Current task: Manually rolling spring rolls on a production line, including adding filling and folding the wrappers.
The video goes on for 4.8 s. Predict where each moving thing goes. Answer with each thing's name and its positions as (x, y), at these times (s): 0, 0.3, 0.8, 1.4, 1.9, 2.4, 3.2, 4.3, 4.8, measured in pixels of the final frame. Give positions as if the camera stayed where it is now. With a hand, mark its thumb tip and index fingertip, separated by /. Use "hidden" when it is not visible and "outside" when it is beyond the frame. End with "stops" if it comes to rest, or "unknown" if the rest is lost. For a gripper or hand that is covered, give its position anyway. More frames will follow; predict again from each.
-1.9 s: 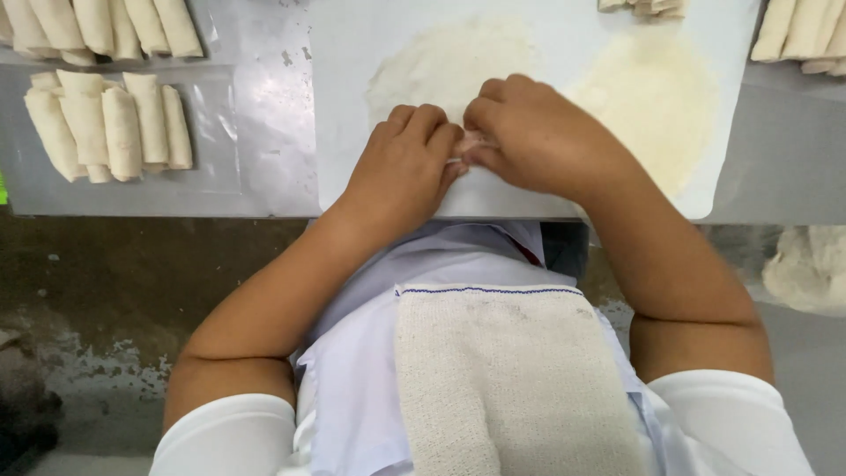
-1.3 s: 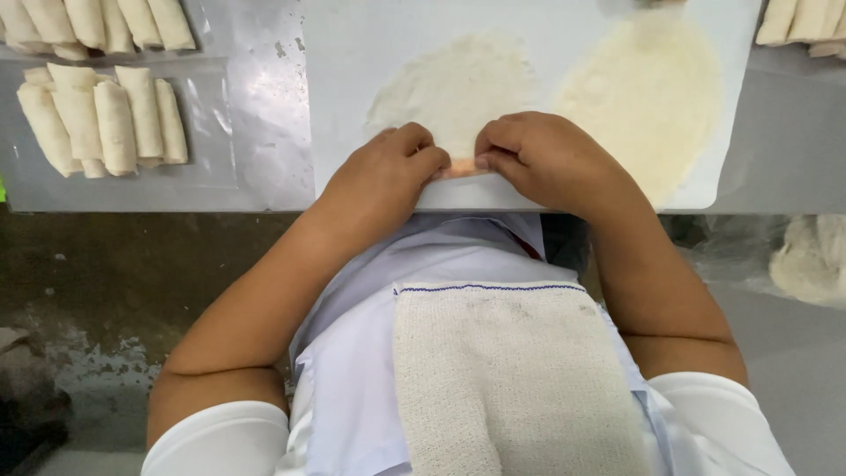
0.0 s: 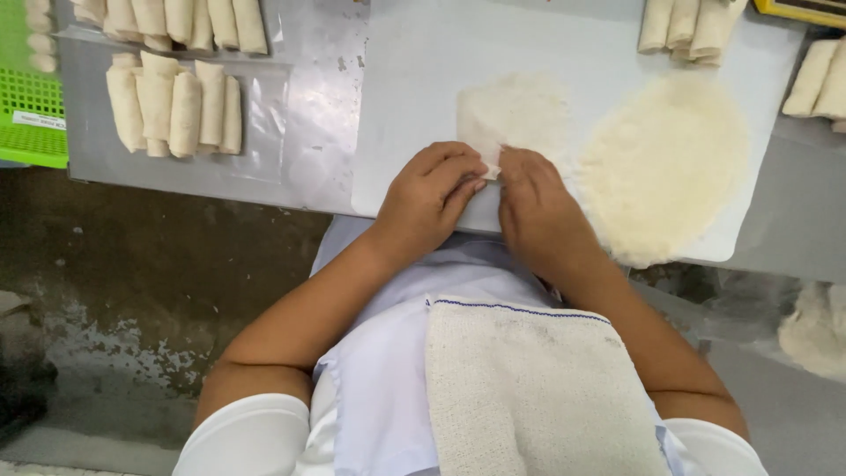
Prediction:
spring roll wrapper with orange filling: (513, 127) (516, 128) (503, 120) (495, 119) (492, 117) (474, 157) stops
left hand: (482, 177)/(478, 166) (485, 186)/(495, 176) (482, 174)/(492, 168) (486, 155)/(486, 152) (471, 150)/(491, 137) (450, 187)/(469, 178) (455, 192)/(467, 187) (456, 187)/(468, 183) (464, 199)/(468, 183)
right hand: (512, 187)/(499, 155) (544, 195)/(527, 173) (520, 171)/(499, 158) (509, 150)/(508, 141) (506, 111)/(476, 97) (490, 12)/outside (513, 142)/(448, 123) (549, 158)/(499, 109) (540, 35)/(474, 8)

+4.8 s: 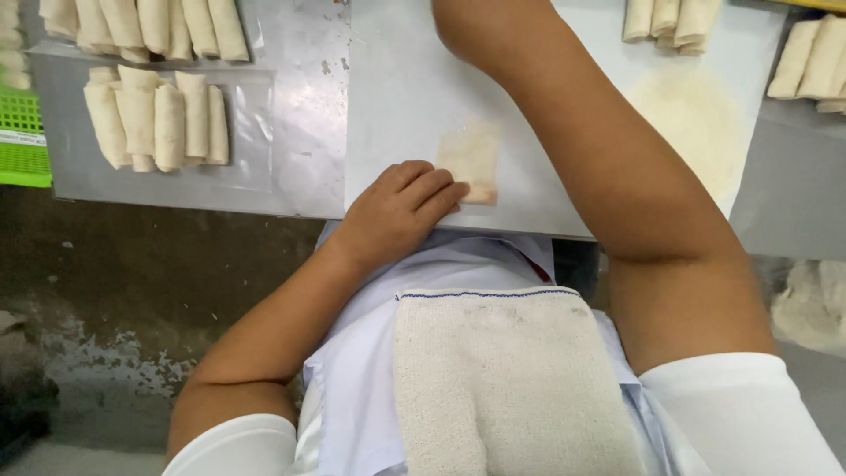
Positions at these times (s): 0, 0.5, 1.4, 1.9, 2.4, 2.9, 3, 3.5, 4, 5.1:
spring roll wrapper with orange filling: (469, 164) (471, 164) (474, 159) (476, 151) (473, 145) (480, 114) (487, 115) (506, 164) (627, 32) hidden
left hand: (458, 203)/(461, 187) (448, 194)/(460, 189) (461, 194)/(461, 182) (463, 171)/(462, 164) (447, 132)/(452, 135) (458, 87)/(455, 90) (464, 105)/(473, 95) (455, 155)/(473, 141) (479, 177)/(495, 165) (604, 151)/(645, 134)
right hand: (526, 35)/(458, 12) (572, 74)/(480, 71) (491, 192)/(479, 178) (477, 167)/(479, 161) (499, 135)/(494, 138) (531, 73)/(522, 70) (499, 77)/(501, 78) (518, 174)/(517, 154) (624, 39)/(633, 41) (619, 175)/(650, 155)

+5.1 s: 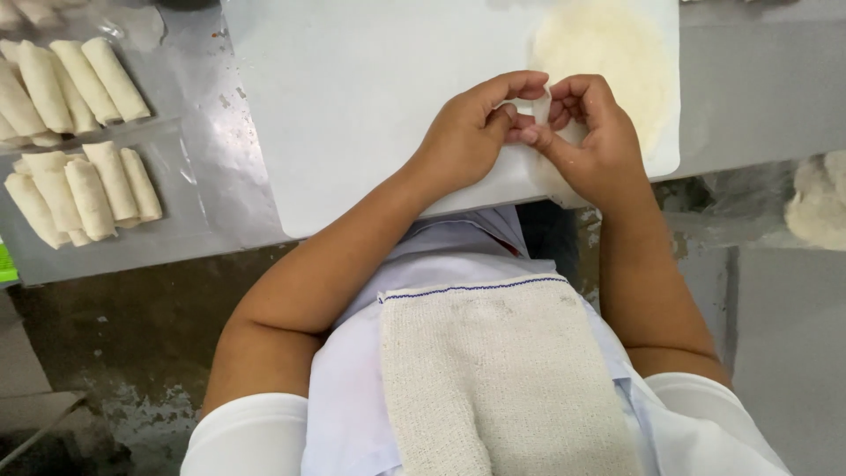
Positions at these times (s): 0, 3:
spring roll wrapper with orange filling: (539, 108) (568, 93)
left hand: (506, 109)/(542, 80) (543, 130)/(547, 54)
right hand: (525, 130)/(553, 101) (543, 224)/(529, 149)

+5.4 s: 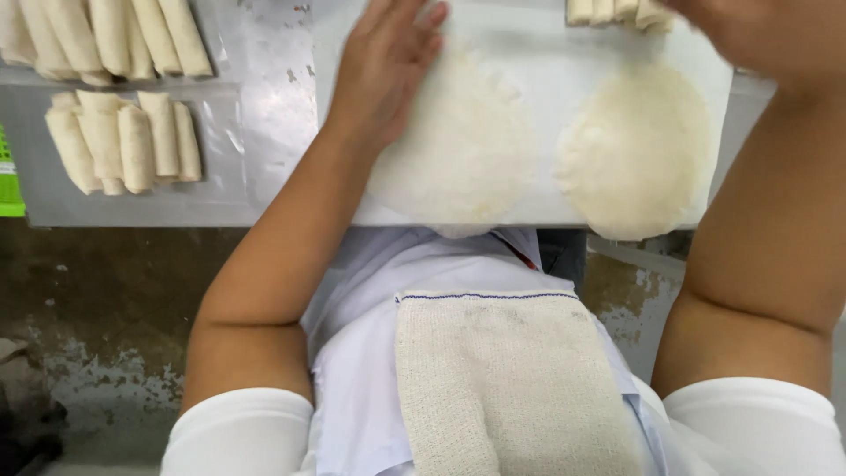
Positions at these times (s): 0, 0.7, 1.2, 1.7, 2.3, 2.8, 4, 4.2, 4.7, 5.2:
spring roll wrapper with orange filling: (452, 139) (449, 143) (440, 142) (464, 108) (447, 119) (449, 123) (458, 111) (459, 117) (467, 110) (454, 113)
metal fork: hidden (540, 173) (522, 132) hidden hidden hidden hidden hidden hidden hidden
left hand: outside (434, 216)/(419, 221) (429, 204)/(437, 203) (446, 147)/(435, 139) (448, 200)/(440, 186) (425, 195)/(432, 187) (413, 167)/(394, 147) (434, 168)/(432, 154) (439, 168)/(461, 159) (438, 177)/(465, 166)
right hand: (665, 55)/(645, 11) (596, 184)/(554, 166) (590, 130)/(552, 119) unknown

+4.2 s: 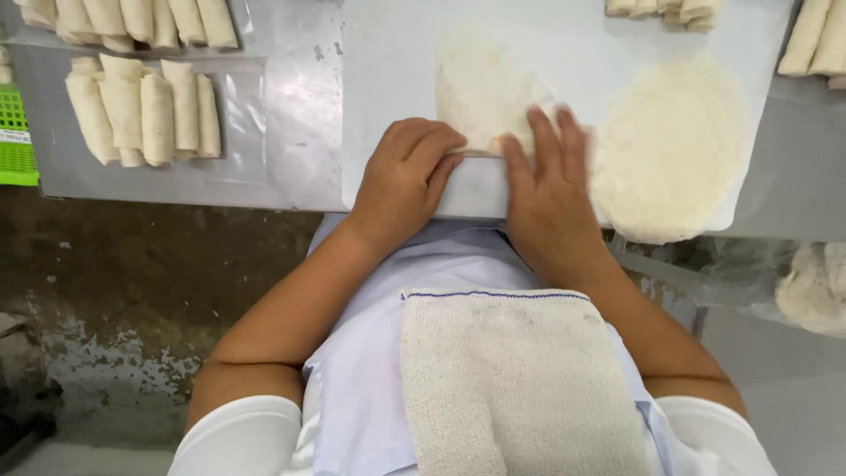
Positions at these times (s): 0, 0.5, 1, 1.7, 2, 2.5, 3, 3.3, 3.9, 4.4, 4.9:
spring roll wrapper with orange filling: (489, 100) (498, 94) (485, 96) (481, 101) (482, 93) (468, 129) (466, 135) (464, 137) (460, 151) (463, 142) (465, 133)
left hand: (460, 152)/(459, 138) (465, 153)/(488, 145) (464, 162)/(493, 152) (467, 138)/(460, 137) (475, 136)/(475, 127) (455, 174)/(461, 157) (444, 175)/(458, 163) (446, 177)/(455, 167) (446, 179)/(458, 173) (440, 170)/(450, 173) (456, 175)/(448, 169)
right hand: (508, 156)/(517, 124) (518, 164)/(503, 141) (489, 173)/(486, 160) (494, 132)/(500, 138) (494, 119)/(497, 122) (429, 12)/outside unknown

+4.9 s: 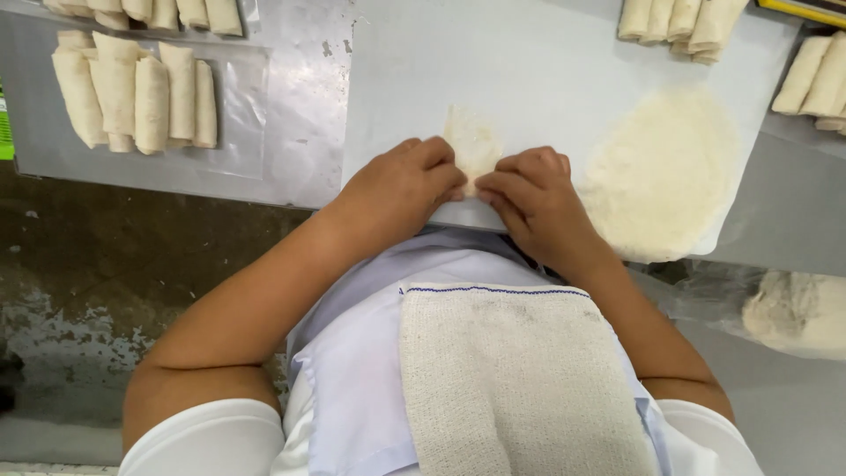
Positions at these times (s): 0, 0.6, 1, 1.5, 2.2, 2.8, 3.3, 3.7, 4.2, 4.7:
spring roll wrapper with orange filling: (472, 151) (473, 149) (476, 145) (487, 130) (487, 93) (662, 52) (784, 50) hidden hidden hidden
stack of round pale wrappers: (664, 172) (664, 172) (664, 172) (664, 172) (664, 172) (664, 172) (664, 172) (664, 172) (635, 160) (607, 149)
left hand: (460, 192)/(452, 184) (462, 173)/(457, 162) (463, 132)/(452, 139) (466, 124)/(460, 125) (472, 97)/(472, 84) (463, 125)/(475, 109) (467, 159)/(478, 150) (549, 173)/(558, 150) (588, 167)/(588, 137) (564, 153)/(567, 141)
right hand: (483, 197)/(478, 188) (480, 177)/(481, 158) (502, 145)/(502, 150) (506, 110)/(512, 122) (501, 80)/(502, 62) (651, 72)/(688, 41) (795, 2)/outside (630, 155)/(628, 160) (617, 146)/(613, 138) (591, 152)/(615, 131)

